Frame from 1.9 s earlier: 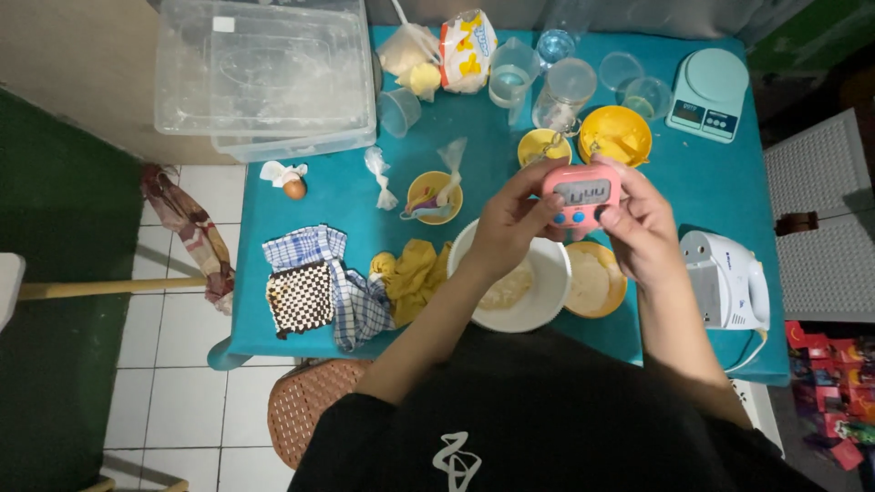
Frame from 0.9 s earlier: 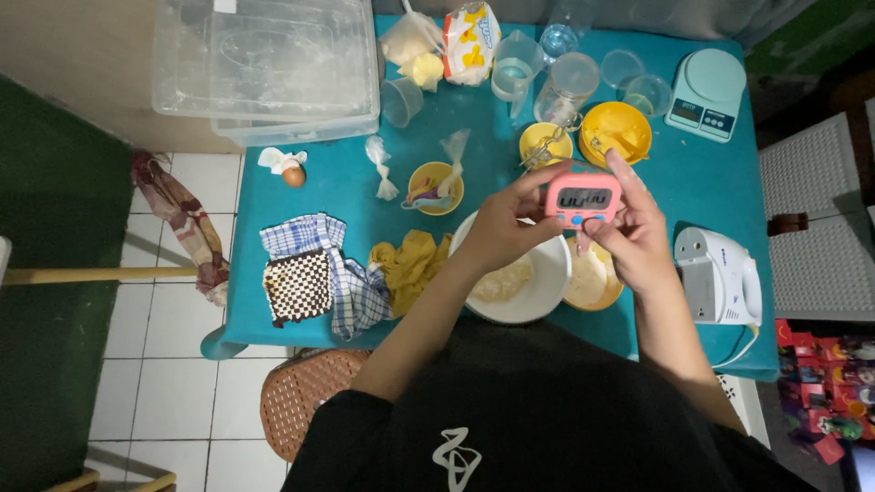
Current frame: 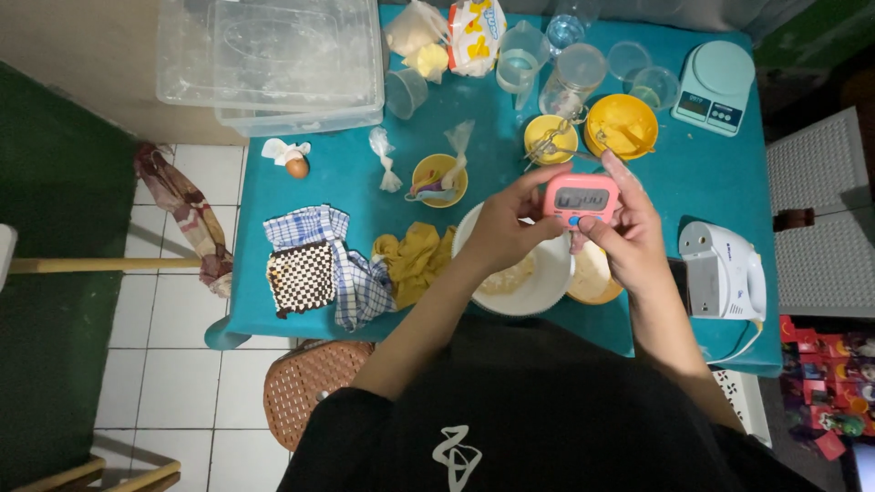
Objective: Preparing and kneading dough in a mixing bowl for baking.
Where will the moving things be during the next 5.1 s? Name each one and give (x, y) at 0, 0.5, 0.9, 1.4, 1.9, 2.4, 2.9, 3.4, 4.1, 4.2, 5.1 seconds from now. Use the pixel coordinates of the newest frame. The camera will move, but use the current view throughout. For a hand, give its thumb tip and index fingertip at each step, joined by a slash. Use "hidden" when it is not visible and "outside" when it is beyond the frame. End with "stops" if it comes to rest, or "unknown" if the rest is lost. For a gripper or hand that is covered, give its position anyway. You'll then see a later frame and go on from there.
pink digital kitchen timer: (581, 200) (582, 201) (590, 204) (604, 193) (594, 197) (581, 210) (569, 200) (575, 211) (579, 212) (582, 207) (548, 179)
left hand: (562, 227)/(563, 166) (562, 230)/(565, 169) (573, 227)/(572, 172) (468, 163)/(479, 125) (580, 226)/(573, 160) (570, 229)/(574, 173) (553, 226)/(557, 165) (558, 230)/(567, 173) (571, 241)/(571, 177) (573, 239)/(568, 172) (543, 188)/(535, 151)
right hand: (582, 224)/(604, 155) (571, 222)/(593, 162) (632, 178)/(596, 167) (604, 195)/(592, 182) (653, 190)/(615, 168) (605, 247)/(603, 170) (589, 228)/(622, 200) (615, 234)/(621, 179) (613, 236)/(614, 189) (613, 236)/(625, 175) (566, 210)/(577, 173)

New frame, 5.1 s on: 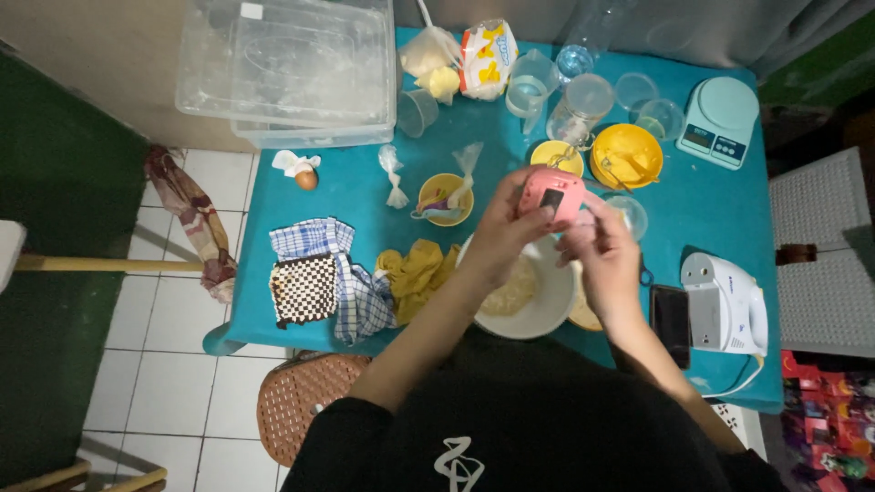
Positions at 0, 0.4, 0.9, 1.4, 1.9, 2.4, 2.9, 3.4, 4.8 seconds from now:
pink digital kitchen timer: (552, 198) (538, 250) (518, 350) (523, 347) (524, 354) (518, 345) (519, 344) (522, 341) (546, 278)
small pink battery cover: hidden hidden (518, 337) (524, 341) (526, 347) (519, 340) (522, 335) (558, 310) hidden
left hand: (547, 207)/(541, 171) (539, 259)/(531, 228) (519, 338)/(517, 329) (521, 347)/(520, 327) (519, 346)/(518, 335) (519, 348)/(523, 319) (520, 337)/(520, 324) (517, 331)/(521, 315) (549, 300)/(549, 272)
right hand: (569, 229)/(581, 194) (553, 261)/(543, 224) (527, 348)/(525, 335) (532, 364)/(531, 337) (527, 355)/(526, 347) (527, 365)/(525, 338) (529, 358)/(520, 332) (559, 312)/(566, 316) (565, 264)/(535, 258)

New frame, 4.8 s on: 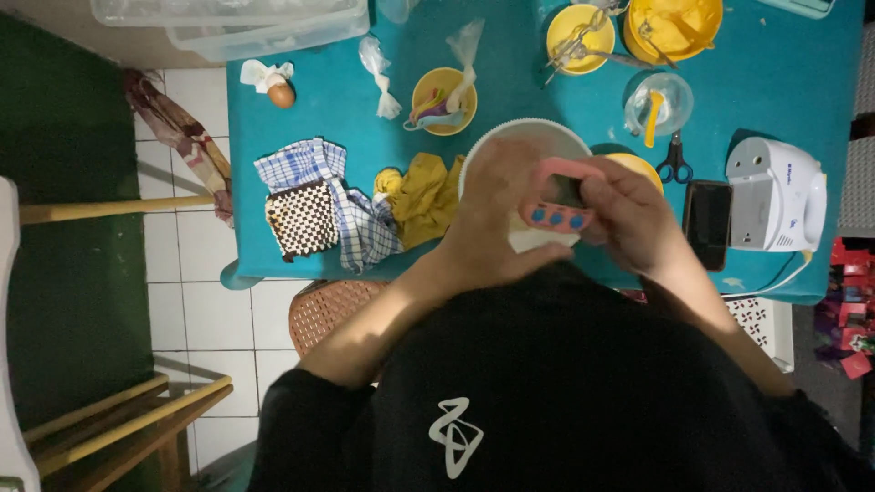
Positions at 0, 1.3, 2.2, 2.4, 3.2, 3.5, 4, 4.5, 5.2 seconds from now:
pink digital kitchen timer: (563, 195) (567, 178) (558, 184) (558, 184) (533, 138) (533, 138) (531, 137) (532, 138) (503, 170)
left hand: (564, 231)/(564, 198) (542, 205)/(556, 193) (530, 182)/(542, 152) (520, 176)/(542, 154) (500, 169)/(503, 138) (503, 171)/(504, 144) (493, 166)/(500, 146) (490, 163)/(502, 138) (482, 148)/(513, 134)
right hand: (589, 177)/(550, 170) (622, 153)/(584, 153) (586, 161)/(565, 164) (585, 159)/(562, 163) (569, 162)/(540, 160) (577, 160)/(545, 156) (571, 160)/(545, 157) (559, 166)/(545, 155) (551, 171)/(555, 122)

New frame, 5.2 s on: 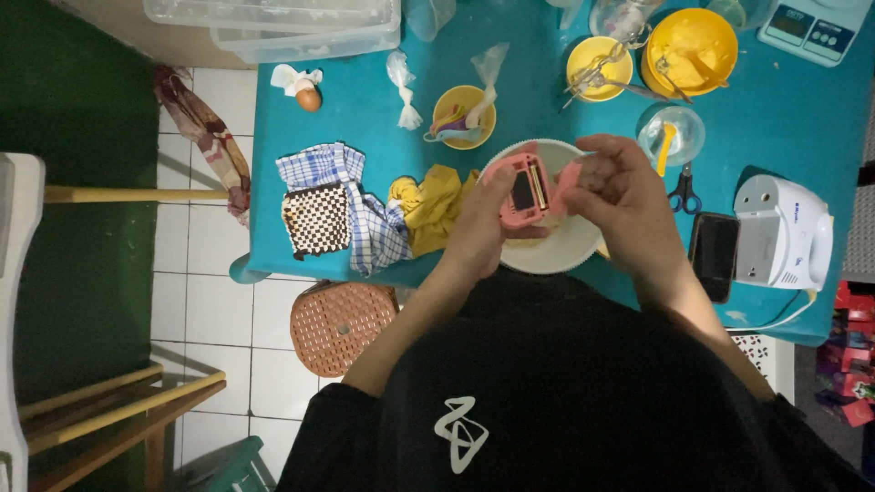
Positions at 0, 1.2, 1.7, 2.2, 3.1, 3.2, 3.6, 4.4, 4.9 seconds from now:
pink digital kitchen timer: (522, 190) (519, 186) (515, 190) (504, 196) (551, 184) (572, 163) (565, 171) (567, 178) (532, 106)
small pink battery cover: (566, 187) (515, 178) (511, 183) (501, 191) hidden hidden hidden hidden hidden
left hand: (505, 167)/(534, 157) (540, 198)/(529, 160) (545, 197)/(529, 168) (534, 194)/(520, 178) (549, 201)/(533, 153) (542, 191)/(545, 161) (542, 199)/(536, 142) (553, 203)/(541, 142) (516, 142)/(496, 72)
right hand: (570, 193)/(577, 148) (557, 190)/(557, 190) (552, 195)/(558, 191) (539, 212)/(549, 213) (550, 217)/(557, 185) (570, 195)/(581, 168) (576, 208)/(609, 134) (573, 204)/(601, 139) (544, 142)/(574, 62)

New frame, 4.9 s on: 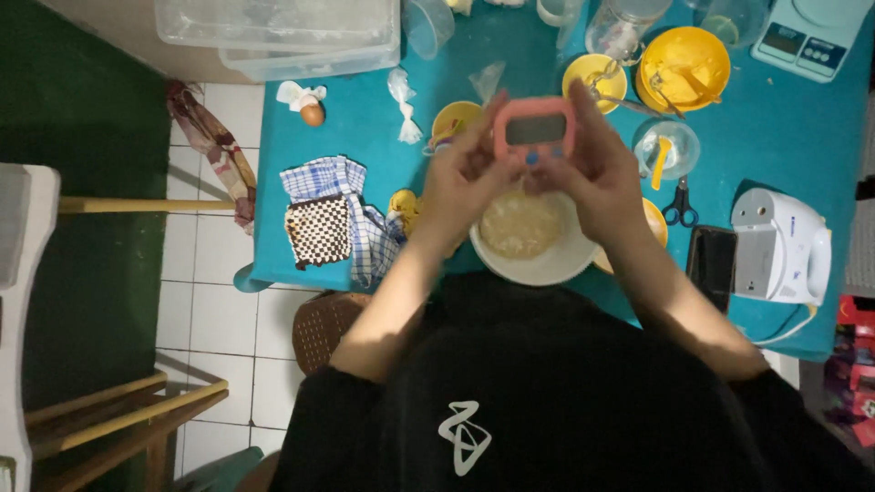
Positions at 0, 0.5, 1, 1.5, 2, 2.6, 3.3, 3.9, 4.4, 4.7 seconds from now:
pink digital kitchen timer: (535, 131) (420, 69) (375, 83) (360, 94) (360, 102) (362, 101) (364, 101) (367, 105) stops
left hand: (520, 164)/(502, 99) (408, 107)/(375, 29) (368, 120)/(323, 50) (358, 128)/(309, 65) (357, 135)/(311, 73) (359, 137)/(314, 75) (362, 138)/(316, 76) (365, 143)/(318, 81) (345, 129)/(331, 87) (344, 131)/(329, 89)
right hand: (546, 165)/(575, 91) (440, 104)/(448, 12) (400, 111)/(393, 29) (387, 118)/(376, 43) (385, 121)/(370, 46) (387, 119)/(376, 50) (388, 119)/(378, 51) (388, 123)/(380, 55) (399, 120)/(386, 61) (403, 116)/(381, 61)

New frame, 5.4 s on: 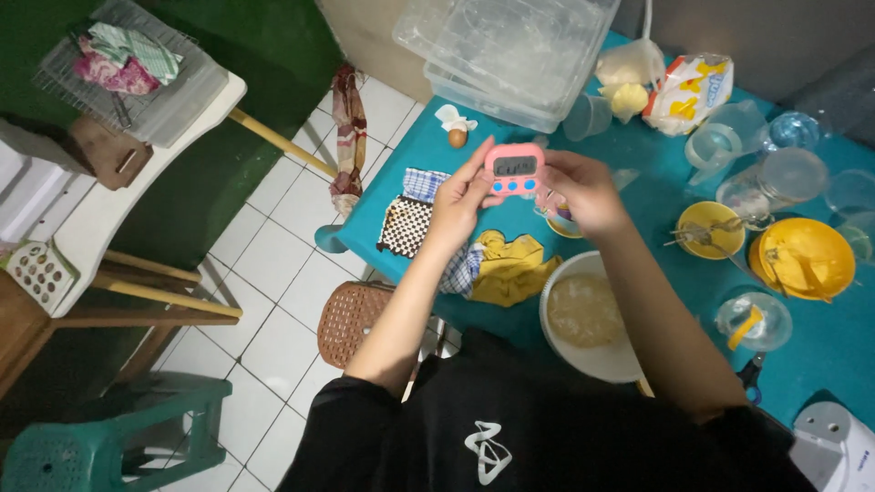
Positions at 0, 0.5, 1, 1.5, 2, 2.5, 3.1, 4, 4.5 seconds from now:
pink digital kitchen timer: (515, 169) (506, 170) (507, 174) (512, 174) (547, 172) (608, 166) (596, 167) (626, 77) (594, 70)
left hand: (489, 175)/(490, 140) (463, 183)/(460, 158) (443, 204)/(442, 185) (442, 212)/(446, 196) (464, 210)/(471, 197) (490, 224)/(494, 213) (603, 490)/(628, 478) unknown
right hand: (544, 168)/(534, 152) (531, 173)/(522, 165) (532, 174)/(522, 165) (537, 174)/(527, 166) (577, 176)/(565, 165) (635, 172)/(625, 162) (623, 172)/(610, 162) (659, 81)/(640, 68) (621, 78)/(616, 69)

